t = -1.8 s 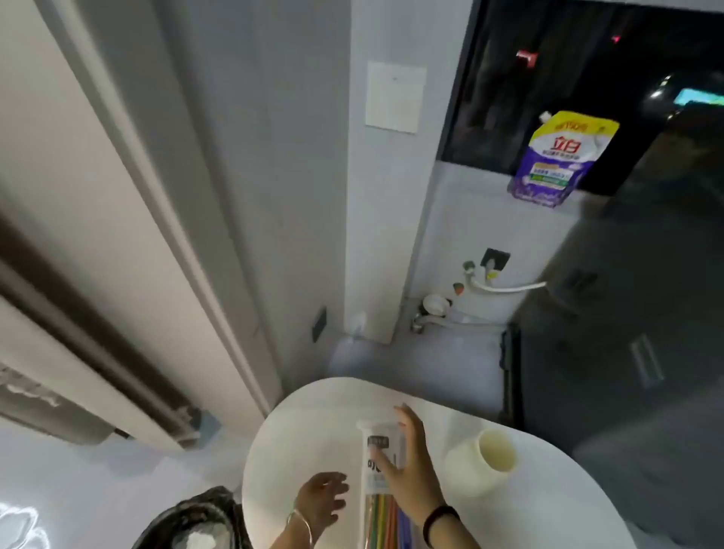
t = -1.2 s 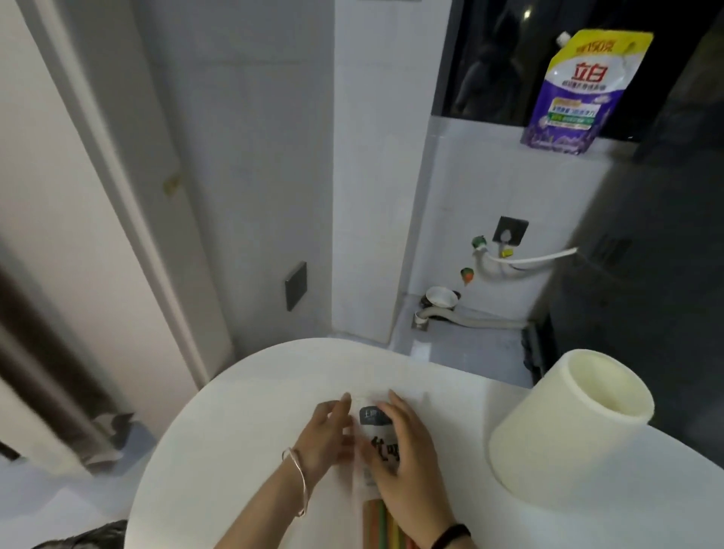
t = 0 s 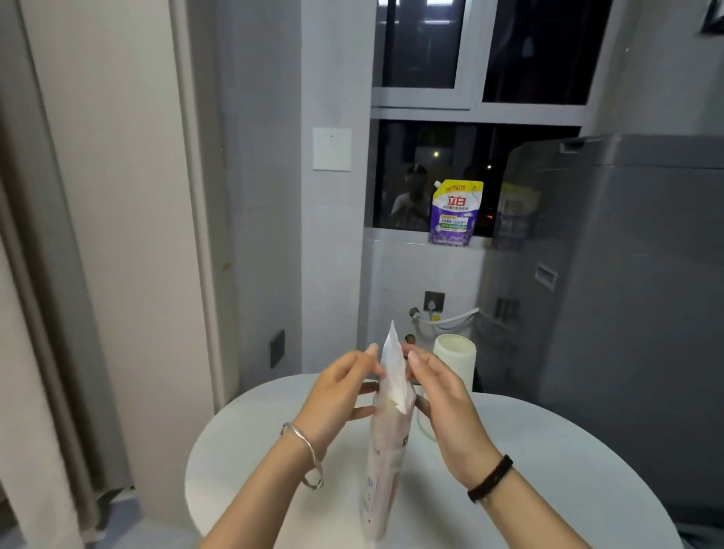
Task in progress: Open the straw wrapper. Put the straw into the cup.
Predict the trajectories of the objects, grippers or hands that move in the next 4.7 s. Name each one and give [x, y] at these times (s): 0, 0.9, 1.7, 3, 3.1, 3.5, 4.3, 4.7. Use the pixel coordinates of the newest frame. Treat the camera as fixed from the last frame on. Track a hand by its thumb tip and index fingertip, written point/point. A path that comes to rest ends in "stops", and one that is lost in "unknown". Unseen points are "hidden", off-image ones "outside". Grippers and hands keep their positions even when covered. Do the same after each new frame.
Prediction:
white plastic straw bag: [387, 436] [376, 456] [372, 459] [375, 476] [376, 461] [379, 393] [336, 367] [334, 359]
left hand: [376, 343]/[385, 374] [380, 365]/[377, 398] [374, 360]/[366, 390] [370, 375]/[379, 397] [360, 374]/[363, 401] [346, 355]/[413, 421] [439, 415]/[378, 383] [429, 388]/[400, 366]
right hand: [407, 354]/[386, 357] [390, 384]/[375, 393] [386, 382]/[367, 376] [391, 367]/[387, 388] [414, 360]/[409, 378] [401, 337]/[403, 358] [462, 396]/[426, 392] [453, 383]/[427, 372]

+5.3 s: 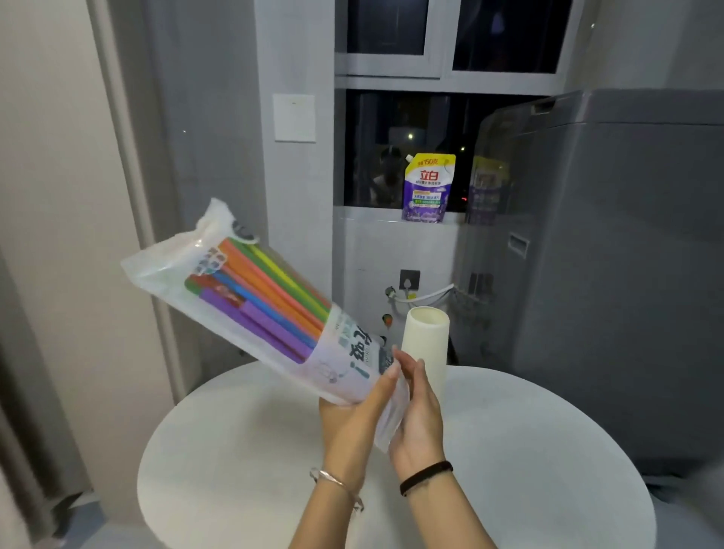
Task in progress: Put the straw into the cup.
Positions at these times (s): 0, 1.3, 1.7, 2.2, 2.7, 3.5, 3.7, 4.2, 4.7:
white plastic straw bag: [283, 319] [277, 400] [295, 398] [289, 376] [310, 364] [290, 368] [278, 367] [268, 371] [272, 380]
tall cream cup: [425, 351] [425, 351] [425, 351] [425, 351] [425, 351] [425, 351] [418, 351] [408, 388] [406, 404]
bunch of thin green, blue, red and yellow straws: hidden [386, 372] [445, 366] [513, 295] [499, 219] [432, 286] [417, 335] stops
left hand: [405, 373]/[373, 350] [334, 365]/[346, 363] [349, 365]/[361, 362] [338, 347]/[358, 349] [357, 341]/[357, 339] [337, 341]/[346, 341] [333, 339]/[347, 338] [327, 345]/[332, 341] [330, 354]/[336, 351]
right hand: [410, 359]/[389, 352] [441, 344]/[431, 350] [441, 339]/[422, 337] [494, 289]/[497, 321] [476, 234]/[477, 257] [411, 302]/[423, 297] [405, 333]/[436, 306] [397, 361]/[423, 333] [396, 377]/[423, 343]

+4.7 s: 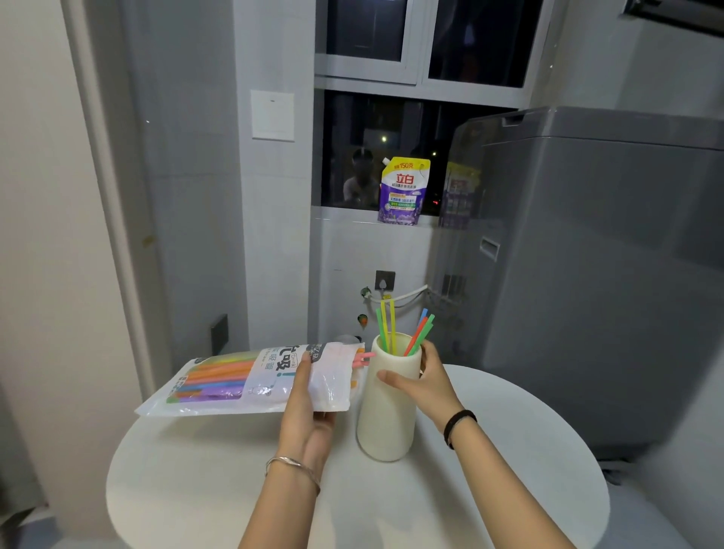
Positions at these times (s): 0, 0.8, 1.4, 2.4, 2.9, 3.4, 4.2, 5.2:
white plastic straw bag: [255, 380] [257, 329] [227, 395] [261, 405] [264, 410] [275, 397] [250, 376] [250, 376]
bunch of orange, pink and yellow straws: hidden hidden [344, 370] [372, 367] [418, 364] [480, 325] [538, 218] [437, 227]
left hand: [314, 353]/[318, 350] [366, 368]/[347, 344] [295, 359]/[290, 352] [316, 368]/[316, 365] [317, 372]/[320, 370] [326, 360]/[329, 361] [314, 348]/[312, 341] [312, 347]/[308, 340]
right hand: [377, 374]/[403, 341] [412, 350]/[381, 346] [401, 337]/[402, 351] [414, 332]/[391, 341] [422, 323]/[410, 337] [460, 286]/[464, 326] [505, 193]/[512, 226] [418, 209]/[417, 226]

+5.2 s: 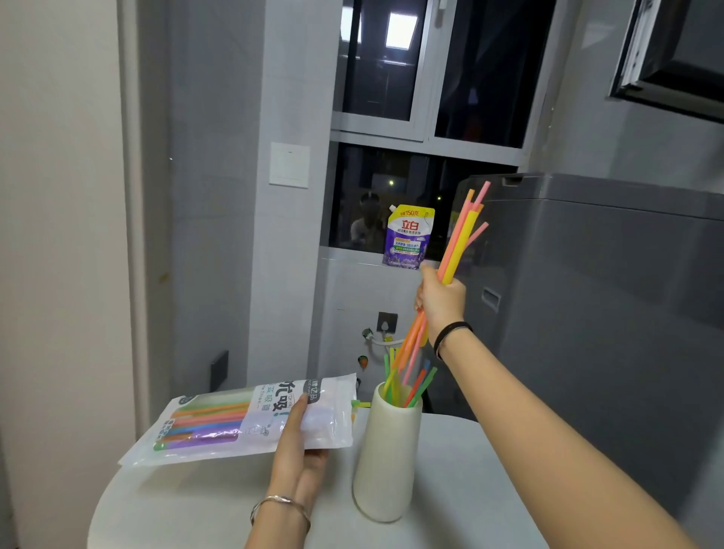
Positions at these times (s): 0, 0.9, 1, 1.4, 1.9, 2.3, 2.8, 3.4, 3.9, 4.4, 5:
white plastic straw bag: [249, 420] [251, 419] [250, 420] [233, 401] [260, 359] [229, 424] [244, 437] [269, 442] [264, 439] [253, 440] [251, 435]
bunch of orange, pink and yellow straws: [439, 289] [393, 377] stops
bunch of green and orange straws: hidden hidden hidden hidden hidden [335, 427] [356, 418] [410, 410] [461, 351] [465, 316] [418, 356]
left hand: [313, 394]/[309, 385] [312, 394]/[308, 385] [313, 393]/[308, 386] [314, 389]/[308, 378] [341, 405]/[322, 385] [299, 401]/[296, 393] [304, 408]/[304, 403] [322, 411]/[324, 410] [314, 405]/[312, 405] [304, 404]/[300, 400] [299, 401]/[298, 398]
right hand: [422, 263]/[420, 280] [399, 311]/[400, 322] [409, 303]/[404, 310] [378, 386]/[362, 376] [379, 406]/[354, 396] [366, 399]/[361, 416] [375, 391]/[369, 403] [410, 371]/[390, 396] [460, 303]/[463, 344] [452, 278]/[457, 309] [401, 310]/[404, 334]

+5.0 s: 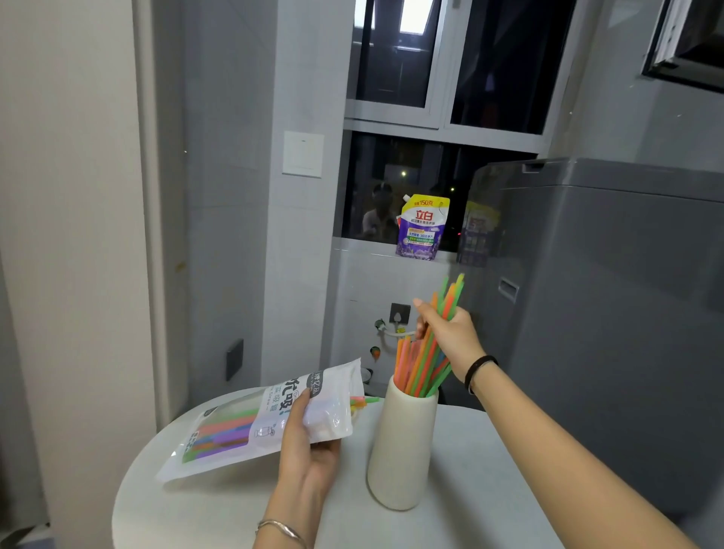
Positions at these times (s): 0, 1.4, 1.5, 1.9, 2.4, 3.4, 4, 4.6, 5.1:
white plastic straw bag: [267, 421] [270, 423] [271, 424] [273, 424] [250, 389] [268, 420] [278, 426] [283, 428] [279, 423]
bunch of green and orange straws: [436, 345] [422, 366] stops
bunch of pink, green and orange straws: hidden hidden hidden hidden hidden [373, 418] [413, 419] [507, 333] [484, 299]
left hand: [315, 389]/[313, 386] [320, 391]/[319, 392] [322, 392]/[321, 393] [324, 394]/[324, 395] [331, 387]/[318, 379] [329, 401]/[325, 392] [339, 406]/[335, 399] [334, 398]/[330, 395] [331, 396]/[328, 393]
right hand: [417, 299]/[421, 323] [401, 343]/[410, 339] [396, 357]/[410, 342] [401, 348]/[416, 317] [394, 394]/[369, 390] [384, 396]/[379, 399] [413, 386]/[392, 403] [515, 284]/[507, 321] [479, 255]/[474, 292]

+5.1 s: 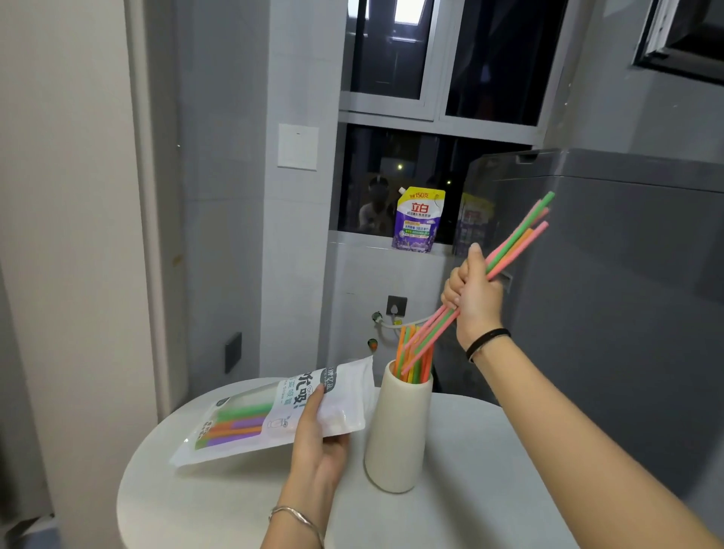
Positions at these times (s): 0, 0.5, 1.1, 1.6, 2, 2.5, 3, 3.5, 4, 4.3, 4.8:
white plastic straw bag: [278, 410] [274, 406] [275, 410] [271, 406] [290, 346] [250, 368] [246, 410] [259, 410] [287, 411] [289, 406] [280, 407]
bunch of pink, green and orange straws: [475, 285] [423, 330] [413, 356] stops
bunch of green, blue, yellow and red straws: hidden hidden hidden hidden hidden [331, 400] [340, 397] [389, 400] [432, 384] [483, 351] [525, 299]
left hand: [329, 383]/[326, 381] [322, 379]/[318, 375] [325, 382]/[321, 377] [324, 382]/[321, 377] [359, 384]/[345, 371] [328, 381]/[313, 370] [311, 387]/[303, 378] [322, 390]/[316, 380] [345, 389]/[343, 382] [345, 383]/[340, 377] [334, 382]/[329, 378]
right hand: [472, 244]/[466, 280] [411, 289]/[414, 309] [390, 335]/[389, 313] [408, 346]/[402, 345] [399, 390]/[358, 374] [380, 396]/[370, 404] [392, 380]/[391, 387] [404, 376]/[401, 390] [443, 351]/[429, 380] [491, 310]/[486, 346] [536, 251]/[527, 290]

